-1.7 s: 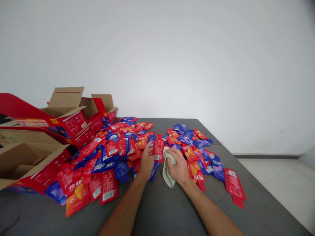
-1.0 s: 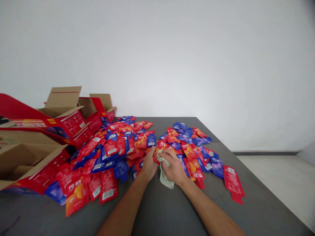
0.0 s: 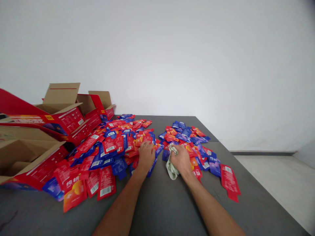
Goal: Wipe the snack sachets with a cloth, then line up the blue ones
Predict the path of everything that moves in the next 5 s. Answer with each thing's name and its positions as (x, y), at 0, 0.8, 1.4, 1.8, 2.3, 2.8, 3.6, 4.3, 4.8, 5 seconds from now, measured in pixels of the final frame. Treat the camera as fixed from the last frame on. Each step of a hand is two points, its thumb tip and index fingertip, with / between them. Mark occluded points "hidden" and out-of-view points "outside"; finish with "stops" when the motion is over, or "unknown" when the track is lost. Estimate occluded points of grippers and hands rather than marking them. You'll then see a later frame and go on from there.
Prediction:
pale green cloth: (171, 165) (170, 165) (165, 171) (170, 162) (164, 168) (165, 165) (169, 164) (170, 167) (173, 172) (173, 173)
blue snack sachet: hidden (160, 152) (162, 145) (163, 154) (162, 146) (161, 149) (163, 156) (148, 143) (144, 147) (144, 147)
left hand: (155, 149)/(157, 145) (162, 155)/(162, 154) (162, 158)/(162, 142) (162, 162)/(166, 146) (161, 152)/(159, 141) (161, 151)/(159, 144) (163, 149)/(165, 149) (151, 144)/(149, 138) (167, 157)/(168, 151) (166, 156)/(164, 149)
right hand: (174, 151)/(172, 146) (172, 151)/(169, 146) (165, 158)/(159, 152) (172, 151)/(169, 143) (166, 156)/(161, 149) (167, 155)/(164, 147) (170, 151)/(167, 144) (171, 153)/(167, 148) (172, 156)/(171, 151) (171, 157)/(169, 152)

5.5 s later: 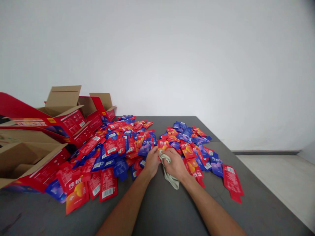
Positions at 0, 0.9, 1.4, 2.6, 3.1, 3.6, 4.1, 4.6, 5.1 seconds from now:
pale green cloth: (169, 174) (165, 173) (164, 167) (165, 178) (166, 173) (177, 165) (169, 175) (163, 174) (164, 173)
red snack sachet: (162, 147) (159, 145) (161, 145) (161, 149) (144, 140) (142, 147) stops
red snack sachet: hidden hidden hidden hidden hidden hidden (162, 155) (158, 148) (153, 149)
left hand: (163, 151)/(163, 146) (162, 154)/(158, 142) (163, 152)/(162, 143) (160, 150)/(162, 146) (150, 146)/(149, 138) (168, 154)/(169, 149) (165, 150)/(166, 151) (158, 146)/(161, 146) (150, 143)/(155, 144)
right hand: (166, 159)/(161, 152) (165, 160)/(158, 154) (166, 157)/(162, 149) (163, 166)/(155, 160) (166, 161)/(160, 151) (179, 151)/(182, 148) (167, 157)/(167, 156) (163, 158)/(162, 156) (165, 157)/(163, 152)

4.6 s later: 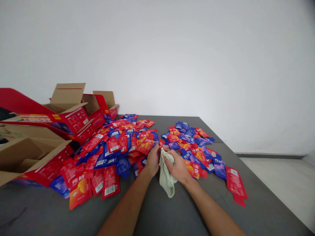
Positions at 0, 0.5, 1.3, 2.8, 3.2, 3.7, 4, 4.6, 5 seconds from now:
pale green cloth: (166, 174) (167, 173) (171, 169) (174, 167) (168, 173) (167, 171) (174, 167) (184, 167) (183, 168)
red snack sachet: (160, 147) (156, 149) (165, 159) (169, 154) (169, 145) (148, 139) (145, 145) stops
left hand: (161, 145)/(163, 146) (153, 143)/(158, 143) (165, 148)/(170, 148) (167, 149)/(170, 146) (166, 149)/(167, 143) (156, 144)/(154, 136) (166, 153)/(169, 147) (185, 175)/(187, 165) (189, 176)/(189, 158)
right hand: (166, 158)/(165, 155) (168, 157)/(167, 152) (171, 155)/(167, 147) (177, 151)/(174, 144) (168, 159)/(162, 153) (168, 158)/(163, 152) (177, 151)/(173, 146) (182, 148)/(179, 144) (179, 150)/(176, 146)

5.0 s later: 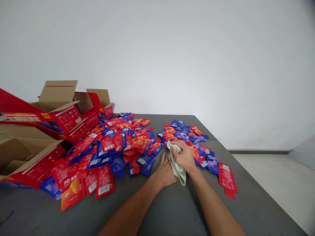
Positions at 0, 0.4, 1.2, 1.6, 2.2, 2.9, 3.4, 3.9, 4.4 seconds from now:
pale green cloth: (177, 165) (176, 158) (166, 163) (162, 169) (161, 165) (167, 164) (162, 171) (169, 168) hidden
red snack sachet: hidden (166, 157) (160, 156) (161, 143) (161, 142) (163, 153) (154, 139) (138, 138) (137, 141)
left hand: (183, 173)/(184, 155) (165, 156)/(166, 160) (163, 162)/(166, 143) (159, 158)/(159, 139) (161, 150)/(160, 143) (162, 149)/(164, 143) (154, 144)/(153, 135) (146, 144)/(144, 137) (164, 155)/(167, 151)
right hand: (174, 148)/(171, 144) (178, 144)/(177, 140) (168, 151)/(163, 146) (162, 157)/(156, 153) (165, 154)/(164, 149) (171, 150)/(168, 143) (163, 159)/(156, 154) (171, 153)/(171, 152) unknown

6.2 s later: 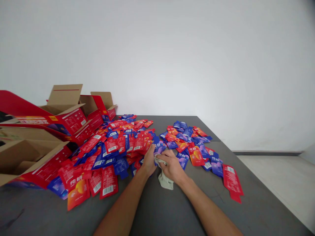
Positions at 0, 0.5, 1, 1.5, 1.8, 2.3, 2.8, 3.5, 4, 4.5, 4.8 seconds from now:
pale green cloth: (165, 177) (166, 176) (165, 170) (163, 170) (161, 175) (167, 170) (164, 176) (178, 173) (186, 180) (181, 178) (176, 173)
blue snack sachet: (159, 149) (160, 154) (158, 151) (160, 150) (159, 147) (162, 157) (155, 142) (134, 140) (136, 145) stops
blue snack sachet: hidden hidden hidden hidden hidden hidden hidden hidden (178, 159) (170, 155) (165, 158)
left hand: (155, 143)/(161, 145) (157, 144)/(163, 145) (156, 148)/(154, 145) (161, 147)/(162, 145) (156, 143)/(159, 142) (162, 147)/(165, 145) (154, 146)/(156, 138) (145, 144)/(147, 140) (179, 166)/(179, 156) (174, 160)/(171, 149) (169, 162)/(170, 152)
right hand: (161, 162)/(154, 158) (165, 159)/(157, 154) (167, 154)/(165, 150) (164, 155)/(162, 150) (161, 160)/(156, 155) (169, 154)/(163, 148) (164, 161)/(157, 157) (179, 156)/(176, 152) (183, 161)/(183, 157) (177, 160)/(174, 156) (171, 154)/(167, 150)

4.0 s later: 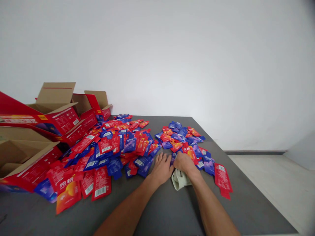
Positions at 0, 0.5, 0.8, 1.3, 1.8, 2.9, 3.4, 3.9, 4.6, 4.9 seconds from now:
pale green cloth: (180, 179) (175, 177) (170, 172) (170, 174) (174, 169) (171, 167) (170, 167) (169, 173) (174, 166) (174, 167)
blue snack sachet: (173, 159) (165, 154) (160, 158) (164, 150) (168, 151) (160, 149) (165, 157) (165, 148) (150, 133) hidden
left hand: (173, 165)/(173, 156) (168, 160)/(166, 149) (163, 162)/(165, 151) (162, 161)/(162, 145) (167, 166)/(168, 146) (161, 157)/(156, 143) (164, 149)/(168, 149) (163, 152)/(164, 147) (154, 137)/(153, 134) (166, 141)/(165, 141)
right hand: (177, 160)/(178, 156) (171, 159)/(169, 156) (165, 154)/(162, 150) (167, 162)/(162, 153) (172, 159)/(163, 150) (173, 157)/(168, 151) (173, 155)/(168, 148) (169, 162)/(161, 157) (178, 155)/(173, 148) (178, 154)/(173, 148)

